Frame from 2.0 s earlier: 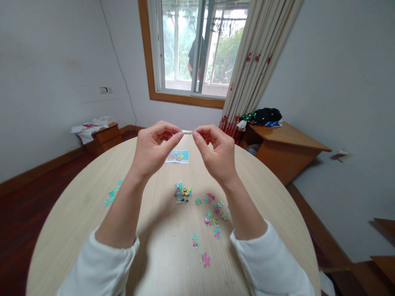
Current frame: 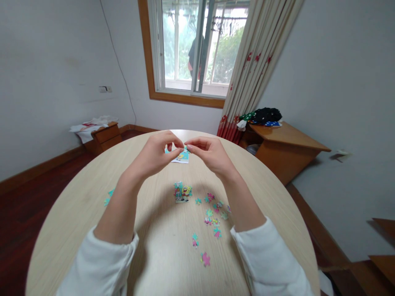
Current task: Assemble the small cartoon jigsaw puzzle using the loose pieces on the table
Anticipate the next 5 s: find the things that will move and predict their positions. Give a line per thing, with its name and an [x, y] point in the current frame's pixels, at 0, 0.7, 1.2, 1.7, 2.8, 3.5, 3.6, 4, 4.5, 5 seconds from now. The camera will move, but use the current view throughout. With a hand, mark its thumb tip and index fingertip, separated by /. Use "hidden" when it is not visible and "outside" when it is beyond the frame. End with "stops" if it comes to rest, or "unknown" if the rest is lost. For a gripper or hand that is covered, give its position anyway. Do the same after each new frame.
turquoise puzzle piece: [185, 148] [177, 176] [178, 180] stops
left hand: [181, 149]/[182, 152] [174, 147]/[175, 150] [174, 147]/[176, 151] [175, 148]/[177, 152] [176, 148]/[178, 151] [177, 148]/[178, 153] [178, 149]/[179, 154] [192, 162]/[191, 168] [215, 196]/[219, 195] [215, 207]/[217, 206]
right hand: [182, 148]/[183, 148] [178, 174]/[179, 175] [178, 178]/[179, 178] [179, 179]/[179, 179] [180, 180]/[179, 180] [188, 164]/[189, 165] [191, 160]/[192, 161] [204, 144]/[207, 146] [213, 138]/[215, 140] [210, 139]/[213, 141]

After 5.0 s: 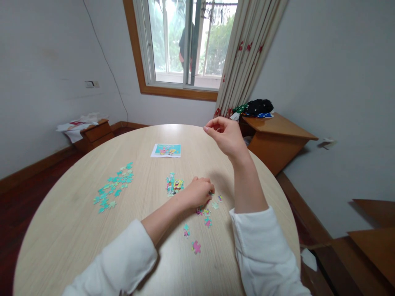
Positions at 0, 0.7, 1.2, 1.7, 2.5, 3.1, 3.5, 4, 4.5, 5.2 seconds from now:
green and light blue puzzle piece: [212, 196] [209, 182] [177, 133] [175, 125] [175, 112] [175, 110] [176, 109] stops
left hand: [210, 196]/[213, 195] [206, 185]/[207, 185] [186, 133]/[179, 137] [188, 130]/[178, 131] [187, 130]/[183, 122] [185, 127]/[179, 119] [183, 126]/[178, 119] [181, 123]/[176, 117] [181, 122]/[177, 117] [181, 125]/[179, 119]
right hand: [203, 127]/[205, 130] [199, 128]/[201, 130] [185, 137]/[184, 139] [178, 141]/[178, 132] [179, 130]/[177, 121] [180, 126]/[175, 117] [179, 124]/[174, 118] [178, 123]/[172, 113] [177, 122]/[172, 113] [180, 118]/[176, 119]

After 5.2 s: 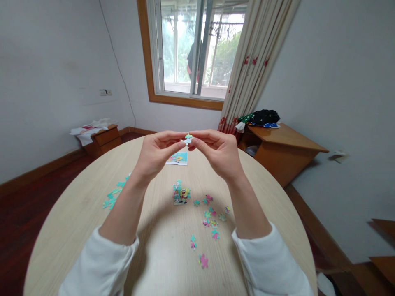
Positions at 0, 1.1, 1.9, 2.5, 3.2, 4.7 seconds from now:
right hand: [189, 140]/[184, 138] [188, 140]/[184, 138] [189, 136]/[187, 139] [190, 135]/[188, 139] [191, 134]/[190, 139] [191, 135]/[192, 145]

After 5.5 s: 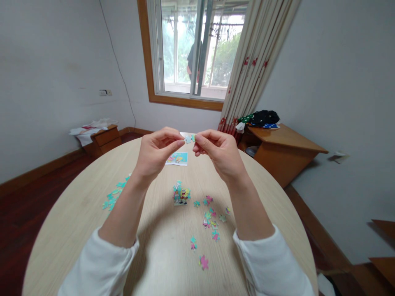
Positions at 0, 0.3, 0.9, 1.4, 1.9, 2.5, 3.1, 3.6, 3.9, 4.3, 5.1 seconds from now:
left hand: [189, 142]/[182, 143] [189, 142]/[182, 143] [186, 141]/[181, 140] [185, 139]/[181, 139] [191, 145]/[183, 146] [193, 149]/[190, 159] [189, 146]/[185, 156] [190, 145]/[183, 155] [194, 144]/[186, 152] [191, 139]/[186, 149] [189, 138]/[184, 148]
right hand: [193, 134]/[192, 142] [192, 135]/[192, 142] [188, 142]/[191, 155] [188, 141]/[191, 153] [192, 134]/[194, 147] [193, 132]/[196, 150] [192, 136]/[193, 145] [189, 137]/[189, 143] [190, 139]/[191, 140] [188, 140]/[190, 141] [188, 141]/[188, 141]

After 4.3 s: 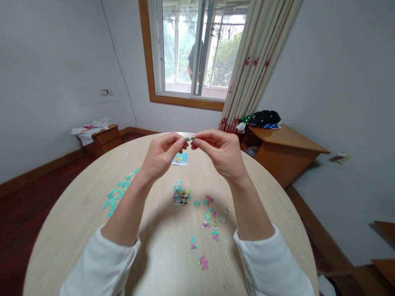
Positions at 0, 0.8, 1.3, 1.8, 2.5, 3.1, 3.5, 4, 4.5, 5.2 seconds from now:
green and light blue puzzle piece: hidden hidden hidden hidden hidden [191, 148] [182, 169] [178, 184] [175, 185] [174, 186]
left hand: [192, 139]/[187, 149] [190, 138]/[185, 148] [191, 139]/[186, 148] [189, 139]/[186, 149] [188, 146]/[186, 157] [181, 146]/[180, 155] [157, 137]/[157, 140] [143, 134]/[137, 139] [141, 135]/[134, 140] [140, 135]/[133, 139]
right hand: [189, 140]/[191, 142] [189, 141]/[189, 142] [189, 141]/[189, 142] [188, 142]/[188, 142] [190, 138]/[189, 140] [188, 144]/[188, 144] [182, 166]/[181, 167] [180, 181]/[177, 182] [178, 181]/[176, 183] [177, 182]/[174, 184]

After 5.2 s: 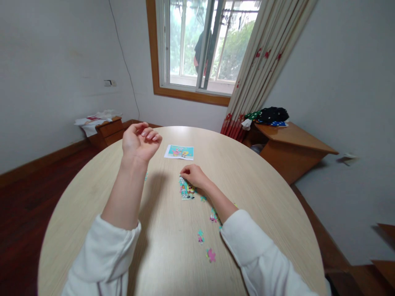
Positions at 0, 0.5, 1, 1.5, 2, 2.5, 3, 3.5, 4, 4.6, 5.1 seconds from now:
left hand: [147, 123]/[141, 127] [147, 123]/[141, 128] [147, 123]/[140, 128] [150, 125]/[143, 129] [165, 126]/[160, 129] [183, 140]/[180, 138] [174, 141]/[170, 136] [179, 168]/[179, 164] [184, 188]/[179, 182] [198, 195]/[198, 188] [198, 201]/[201, 199]
right hand: [182, 176]/[179, 177] [183, 176]/[180, 177] [184, 172]/[182, 174] [201, 148]/[201, 149] [228, 132]/[227, 133] [236, 128]/[235, 130] [231, 132]/[230, 136] [228, 132]/[228, 138] [225, 133]/[226, 139] [225, 135]/[225, 139] [225, 136]/[221, 140]

